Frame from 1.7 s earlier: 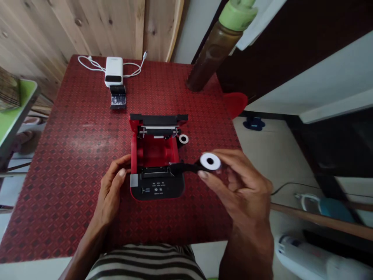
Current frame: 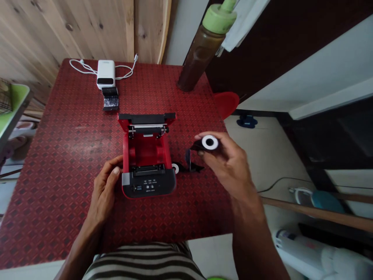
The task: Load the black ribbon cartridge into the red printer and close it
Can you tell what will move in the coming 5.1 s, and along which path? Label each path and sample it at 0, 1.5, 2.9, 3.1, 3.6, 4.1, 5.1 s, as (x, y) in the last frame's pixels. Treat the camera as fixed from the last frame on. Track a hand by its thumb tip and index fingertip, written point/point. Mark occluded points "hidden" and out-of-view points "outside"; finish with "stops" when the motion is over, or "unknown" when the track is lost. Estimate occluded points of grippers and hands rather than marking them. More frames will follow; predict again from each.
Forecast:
black ribbon roll with white core: (209, 144) (139, 154) hidden hidden hidden hidden (141, 156)
left hand: (119, 165)/(125, 158) (118, 163)/(125, 156) (132, 160)/(128, 144) (130, 160)/(128, 146) (129, 172)/(126, 154) (129, 171)/(126, 153) (115, 168)/(124, 157)
right hand: (197, 151)/(197, 138) (152, 161)/(133, 167) (155, 177)/(150, 174) (158, 180)/(151, 172) (161, 194)/(180, 174) (163, 192)/(176, 174) (147, 153)/(140, 157)

